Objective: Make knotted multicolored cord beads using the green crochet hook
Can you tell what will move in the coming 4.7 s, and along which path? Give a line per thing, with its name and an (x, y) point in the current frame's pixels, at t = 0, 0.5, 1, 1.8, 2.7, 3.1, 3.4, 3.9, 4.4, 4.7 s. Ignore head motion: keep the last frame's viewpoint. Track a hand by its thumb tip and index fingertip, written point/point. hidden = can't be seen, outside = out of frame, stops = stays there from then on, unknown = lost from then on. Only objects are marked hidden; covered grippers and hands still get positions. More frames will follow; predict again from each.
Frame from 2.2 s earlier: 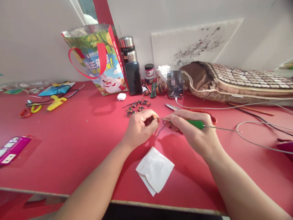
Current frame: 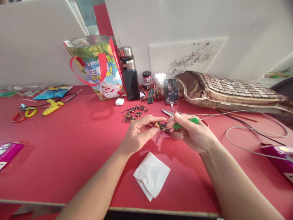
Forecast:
green crochet hook: (186, 123) (186, 124) (184, 125) (182, 140) (165, 133) (172, 148) (177, 159) (167, 137) (174, 136) (174, 135)
multicolored cord knot: (160, 127) (163, 130) (165, 134) (156, 134) (151, 127) (157, 133) (162, 138) (153, 129) (150, 123) (150, 124)
left hand: (160, 129)/(166, 120) (164, 129)/(166, 126) (167, 133)/(167, 131) (162, 126)/(159, 126) (154, 120)/(150, 119) (162, 129)/(159, 128) (168, 137)/(166, 137) (156, 123)/(153, 121) (155, 121)/(153, 123) (152, 122)/(153, 126)
right hand: (174, 113)/(168, 127) (171, 115)/(169, 130) (177, 113)/(170, 130) (162, 128)/(156, 126) (159, 129)/(155, 121) (167, 121)/(163, 122) (161, 123)/(162, 128) (163, 131)/(159, 125) (163, 127)/(160, 132) (163, 127)/(159, 133)

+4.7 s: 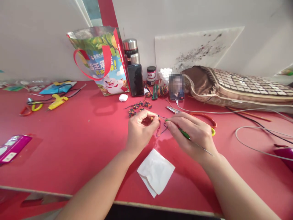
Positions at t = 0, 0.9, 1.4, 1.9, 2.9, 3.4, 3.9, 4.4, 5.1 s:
green crochet hook: (182, 131) (186, 130) (188, 127) (186, 120) (185, 138) (167, 149) stops
multicolored cord knot: (155, 120) (159, 120) (157, 119) (159, 118) (150, 115) (155, 119) (160, 117) (159, 119) (160, 120)
left hand: (157, 118)/(158, 122) (155, 116)/(157, 121) (153, 115)/(155, 120) (160, 113)/(160, 114) (153, 116)/(153, 109) (156, 119)/(159, 110) (160, 117)/(160, 113) (162, 120)/(158, 113) (162, 121)/(161, 118)
right hand: (169, 123)/(165, 129) (172, 120)/(167, 126) (173, 118)/(166, 126) (178, 111)/(171, 120) (173, 129)/(164, 125) (160, 126)/(161, 126) (161, 116)/(162, 122) (160, 117)/(161, 124) (162, 115)/(163, 123)

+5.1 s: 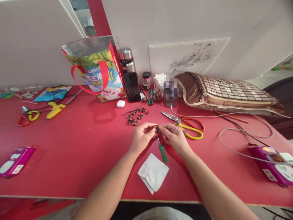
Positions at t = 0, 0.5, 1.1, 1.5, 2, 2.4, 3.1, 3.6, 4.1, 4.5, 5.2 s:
right hand: (158, 126)/(160, 131) (158, 129)/(158, 129) (158, 129)/(159, 129) (158, 133)/(157, 134) (160, 134)/(158, 134) (160, 136)/(158, 136) (158, 131)/(158, 132) (162, 136)/(158, 137) (164, 131)/(164, 134) (160, 130)/(163, 132) (159, 131)/(162, 135)

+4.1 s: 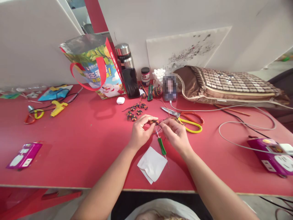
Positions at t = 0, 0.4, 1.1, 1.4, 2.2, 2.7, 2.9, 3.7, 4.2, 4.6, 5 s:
multicolored cord knot: (154, 122) (156, 122) (153, 121) (152, 123) (153, 120) (158, 123) (157, 126) (157, 128) (158, 123) (154, 121) (151, 120)
left hand: (154, 123)/(158, 121) (155, 125)/(158, 118) (154, 123)/(156, 118) (153, 123)/(155, 122) (154, 120)/(152, 118) (157, 123)/(157, 119) (155, 119)/(155, 125) (159, 126)/(156, 130) (157, 121)/(156, 126) (153, 119)/(151, 125) (150, 121)/(149, 122)
right hand: (161, 125)/(161, 128) (157, 124)/(160, 126) (156, 125)/(159, 129) (155, 128)/(156, 130) (163, 120)/(162, 123) (163, 124)/(162, 124) (164, 125)/(161, 126) (159, 127)/(162, 127) (160, 124)/(162, 124) (150, 134)/(152, 125) (165, 119)/(167, 122)

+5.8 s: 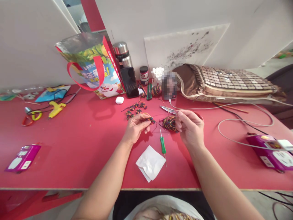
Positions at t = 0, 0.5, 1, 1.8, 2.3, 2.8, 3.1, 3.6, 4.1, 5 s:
multicolored cord knot: (151, 120) (157, 124) (158, 124) (157, 126) (155, 125) (156, 123) (156, 122) (158, 125) stops
left hand: (152, 123)/(149, 119) (161, 127)/(158, 125) (159, 126)/(154, 124) (158, 124)/(155, 125) (156, 121)/(154, 122) (156, 123)/(155, 118) (156, 123)/(155, 118) (159, 128)/(159, 121) (157, 124)/(155, 123) (156, 123)/(156, 120)
right hand: (179, 113)/(179, 113) (156, 125)/(159, 123) (164, 117)/(164, 123) (161, 121)/(164, 128) (161, 121)/(164, 129) (157, 123)/(160, 128) (157, 123)/(160, 128) (161, 119)/(163, 125) (160, 121)/(161, 127) (163, 117)/(161, 121)

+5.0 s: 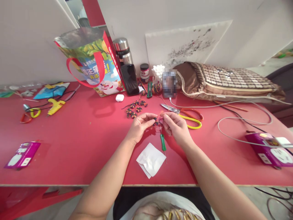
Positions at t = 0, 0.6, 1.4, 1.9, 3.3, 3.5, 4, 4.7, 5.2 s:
multicolored cord knot: (157, 122) (155, 122) (155, 121) (155, 121) (155, 125) (155, 127) (155, 125) (157, 124) (159, 122)
left hand: (157, 121)/(156, 117) (154, 123)/(154, 117) (155, 119)/(152, 116) (156, 121)/(151, 115) (158, 124)/(154, 122) (159, 124)/(155, 124) (155, 118)/(155, 120) (156, 119)/(155, 120) (160, 124)/(156, 124)
right hand: (164, 114)/(161, 118) (157, 123)/(159, 125) (154, 123)/(157, 123) (157, 124)/(159, 121) (156, 127)/(158, 114) (156, 128)/(157, 115) (159, 126)/(158, 115) (159, 125)/(162, 125) (163, 120)/(163, 120)

